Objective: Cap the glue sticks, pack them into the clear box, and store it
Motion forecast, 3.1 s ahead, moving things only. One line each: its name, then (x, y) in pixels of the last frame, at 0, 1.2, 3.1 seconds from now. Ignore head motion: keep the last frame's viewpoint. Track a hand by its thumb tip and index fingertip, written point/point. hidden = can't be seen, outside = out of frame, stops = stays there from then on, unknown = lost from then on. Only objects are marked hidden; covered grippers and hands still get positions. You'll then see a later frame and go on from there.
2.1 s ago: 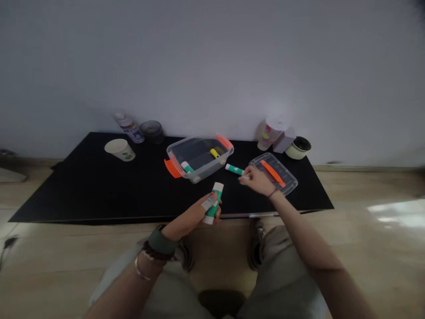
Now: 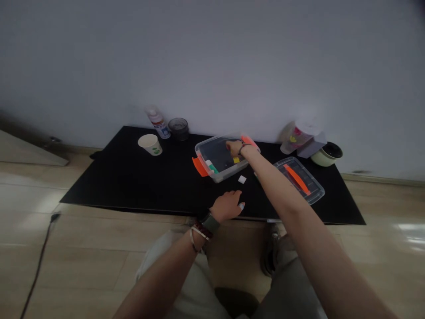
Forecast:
yellow glue stick: (236, 159) (268, 214) (242, 185)
green glue stick: (213, 169) (213, 169) (218, 155)
left hand: (243, 205)/(242, 195) (272, 213)/(266, 224) (239, 196)/(233, 194)
right hand: (230, 148)/(225, 142) (293, 173)/(296, 170) (216, 153)/(212, 146)

